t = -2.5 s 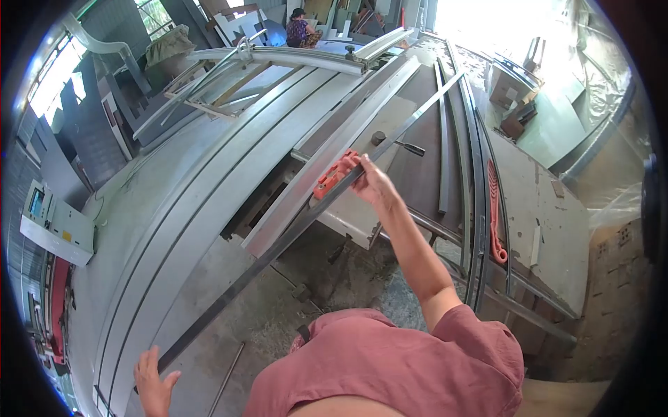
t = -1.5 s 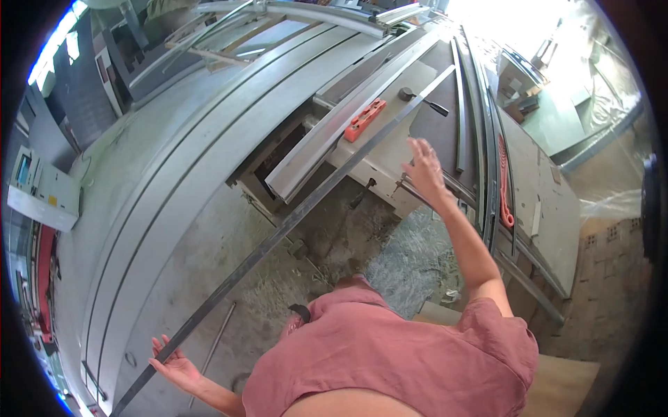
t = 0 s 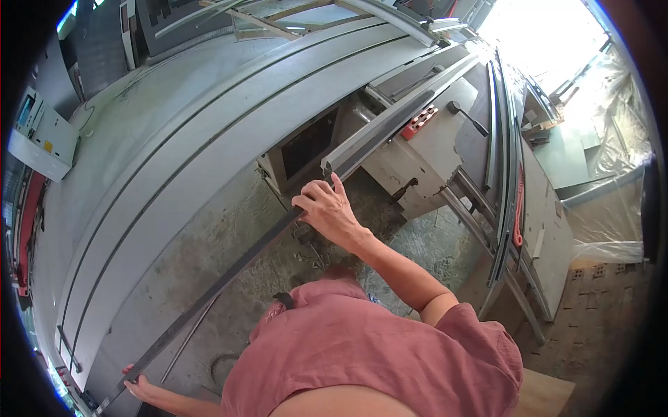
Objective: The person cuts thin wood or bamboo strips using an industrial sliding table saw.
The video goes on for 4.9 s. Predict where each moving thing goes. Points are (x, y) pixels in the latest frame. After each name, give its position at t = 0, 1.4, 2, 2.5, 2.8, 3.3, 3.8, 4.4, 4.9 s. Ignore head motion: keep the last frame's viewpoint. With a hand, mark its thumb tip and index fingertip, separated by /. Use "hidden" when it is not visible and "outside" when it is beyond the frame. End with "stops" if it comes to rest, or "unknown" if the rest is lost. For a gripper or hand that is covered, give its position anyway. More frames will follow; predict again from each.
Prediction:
long thin dark strip: (269, 236) (271, 235) (283, 225) (302, 209) (311, 199) (323, 185) (346, 167) (360, 160) (332, 181)
left hand: (124, 381)/(122, 369) (112, 342)/(108, 330) (114, 348)/(112, 336) (113, 352)/(112, 337) (119, 339)/(121, 325) (129, 330)/(133, 312) (146, 316)/(153, 300) (183, 308)/(192, 286) (200, 306)/(203, 288)
right hand: (306, 216)/(298, 204) (297, 211)/(305, 201) (304, 203)/(310, 195) (321, 188)/(326, 183) (342, 170)/(346, 166) (365, 138)/(374, 143) (390, 115)/(399, 122) (415, 96)/(421, 104) (377, 134)/(374, 130)

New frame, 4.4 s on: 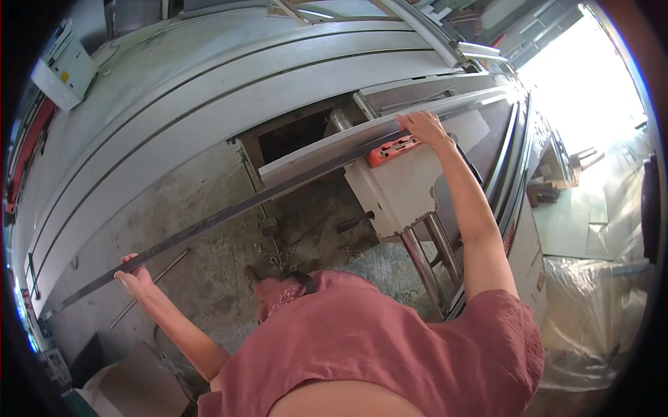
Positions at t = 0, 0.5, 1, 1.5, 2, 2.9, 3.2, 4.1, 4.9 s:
long thin dark strip: (297, 180) (276, 191) (235, 210) (275, 193) (276, 194) (332, 163) (370, 146) (280, 185) (309, 175)
left hand: (113, 275)/(123, 258) (122, 278)/(128, 264) (124, 278)/(130, 260) (81, 307)/(88, 289) (81, 296)/(84, 292) (105, 282)/(113, 269) (130, 270)/(139, 255) (157, 253)/(162, 233) (70, 296)/(78, 286)
right hand: (397, 117)/(405, 128) (312, 157)/(315, 150) (286, 192)/(286, 178) (288, 186)/(293, 173) (286, 186)/(295, 175) (369, 132)/(380, 137) (407, 126)/(415, 132) (296, 183)/(294, 168) (303, 179)/(309, 164)

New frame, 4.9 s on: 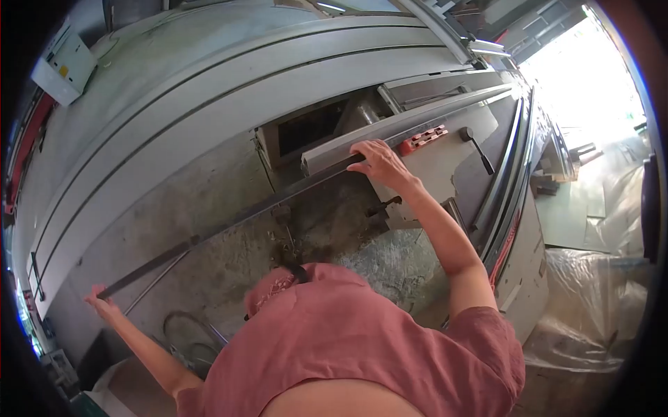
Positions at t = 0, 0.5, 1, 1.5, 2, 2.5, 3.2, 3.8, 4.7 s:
long thin dark strip: (350, 163) (386, 146) (418, 130) (421, 129) (432, 125) (438, 123) (441, 134) (443, 143) (477, 118)
left hand: (85, 297)/(93, 285) (100, 288)/(110, 276) (145, 262)/(158, 251) (197, 239)/(205, 231) (232, 223)/(235, 217) (261, 207)/(266, 200) (294, 207)/(291, 197) (310, 203)/(313, 190) (370, 166)/(373, 152)
right hand: (350, 167)/(354, 152) (380, 136)/(391, 138) (427, 118)/(433, 122) (449, 108)/(454, 114) (459, 105)/(464, 109) (458, 110)/(466, 102) (371, 201)/(382, 174) (364, 245)/(381, 228) (429, 180)/(441, 163)

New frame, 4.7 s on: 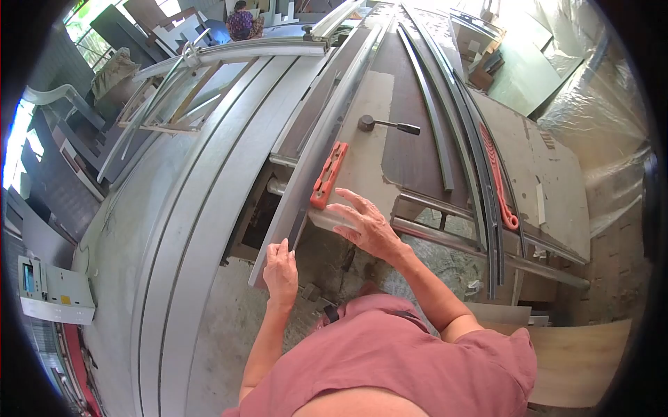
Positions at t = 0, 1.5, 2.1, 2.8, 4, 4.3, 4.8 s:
long thin dark strip: (342, 117) (356, 86) (355, 90) (390, 55) hidden hidden hidden
long thin dark strip: (467, 109) (467, 109) (467, 109) (467, 109) (467, 109) (496, 158) (496, 139)
left hand: (292, 254)/(285, 240) (311, 161)/(309, 158) (318, 148)/(315, 147) (362, 104)/(358, 98) (336, 268)/(338, 254) (371, 312)/(372, 299) (433, 315)/(429, 302)
right hand: (337, 230)/(332, 208) (354, 104)/(342, 105) (350, 116)/(338, 110) (380, 95)/(371, 93) (486, 245)/(488, 232) (492, 297)/(503, 288) (499, 271)/(500, 266)

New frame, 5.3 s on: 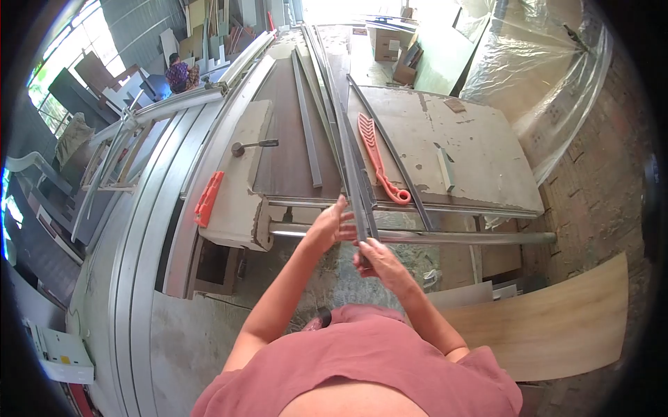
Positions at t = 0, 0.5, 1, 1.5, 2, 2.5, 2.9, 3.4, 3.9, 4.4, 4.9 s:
long thin dark strip: (341, 120) (275, 122) (234, 192) (225, 233) (247, 240) (230, 305) (135, 339) (177, 372) (208, 364) (181, 363) (182, 359)
left hand: (344, 199)/(351, 204) (244, 234)/(251, 237) (207, 415)/(202, 402) (221, 221)/(213, 218) (228, 325)/(219, 329) (218, 398)/(211, 395) unknown
right hand: (364, 241)/(355, 247) (322, 194)/(309, 206) (239, 172)/(234, 184) (195, 321)/(193, 331) (305, 184)/(300, 163) (272, 219)/(260, 209) (144, 325)/(132, 317) (162, 387)/(153, 379) (162, 390)/(152, 378) (160, 338)/(162, 325) (156, 353)/(160, 338)

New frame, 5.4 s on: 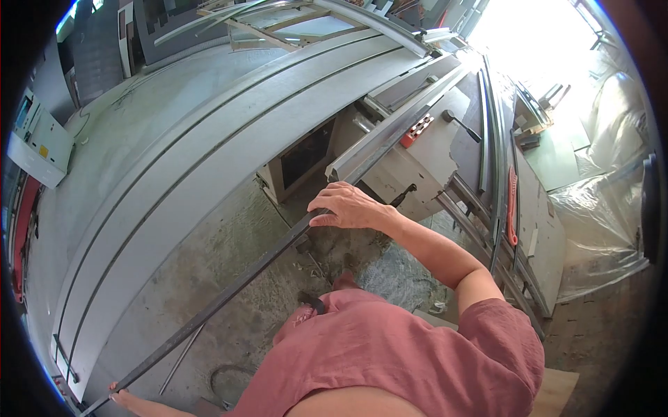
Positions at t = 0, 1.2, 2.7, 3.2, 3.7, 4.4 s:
long thin dark strip: (280, 247) (317, 194) (370, 156) (370, 159) (365, 168) (358, 168)
left hand: (93, 385)/(97, 376) (94, 345)/(101, 333) (149, 324)/(149, 309) (185, 323)/(179, 305) (191, 323)/(182, 307) (138, 382)/(137, 353)
right hand: (314, 227)/(313, 208) (377, 130)/(384, 136) (417, 97)/(419, 104) (421, 93)/(424, 98) (382, 160)/(376, 148) (381, 157)/(379, 146)

